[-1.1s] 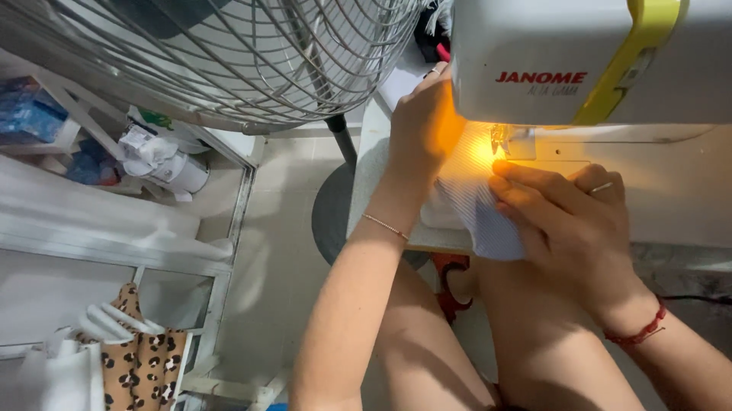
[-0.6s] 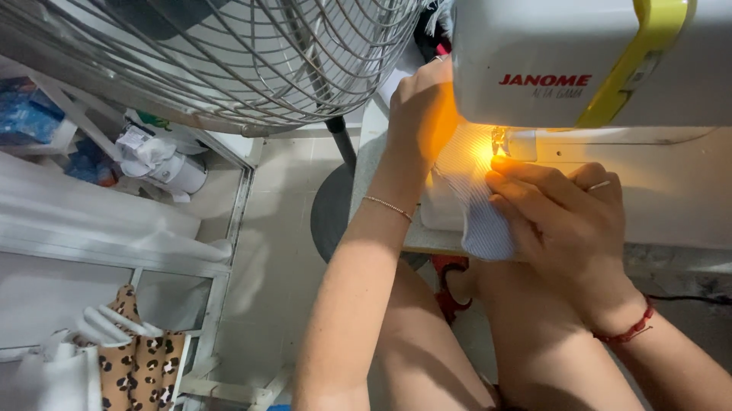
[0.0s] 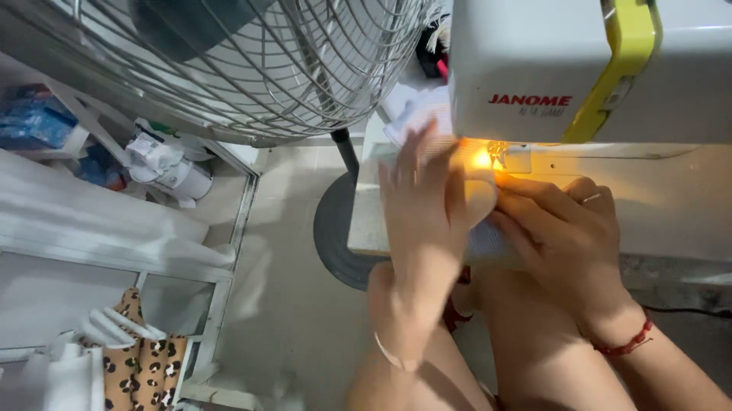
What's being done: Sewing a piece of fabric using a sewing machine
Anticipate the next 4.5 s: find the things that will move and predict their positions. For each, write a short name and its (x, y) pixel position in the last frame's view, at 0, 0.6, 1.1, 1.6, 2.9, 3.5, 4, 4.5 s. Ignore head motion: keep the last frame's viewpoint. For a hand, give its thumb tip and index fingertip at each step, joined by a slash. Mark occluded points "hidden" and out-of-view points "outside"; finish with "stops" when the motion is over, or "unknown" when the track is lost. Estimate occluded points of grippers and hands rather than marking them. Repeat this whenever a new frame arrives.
light blue striped fabric piece: (471, 166) (469, 178) (474, 174) (452, 141) (439, 138) (442, 132) (448, 129) (445, 126)
left hand: (460, 179)/(459, 135) (473, 234)/(466, 237) (481, 238)/(479, 254) (474, 198)/(477, 172) (457, 182)/(451, 140) (452, 159)/(453, 130) (437, 146)/(434, 103) (434, 145)/(430, 109)
right hand: (498, 202)/(495, 200) (543, 252)/(531, 240) (519, 254)/(521, 249) (495, 259)/(500, 230) (481, 231)/(484, 224) (485, 227)/(489, 211) (483, 241)/(479, 201) (471, 245)/(483, 189)

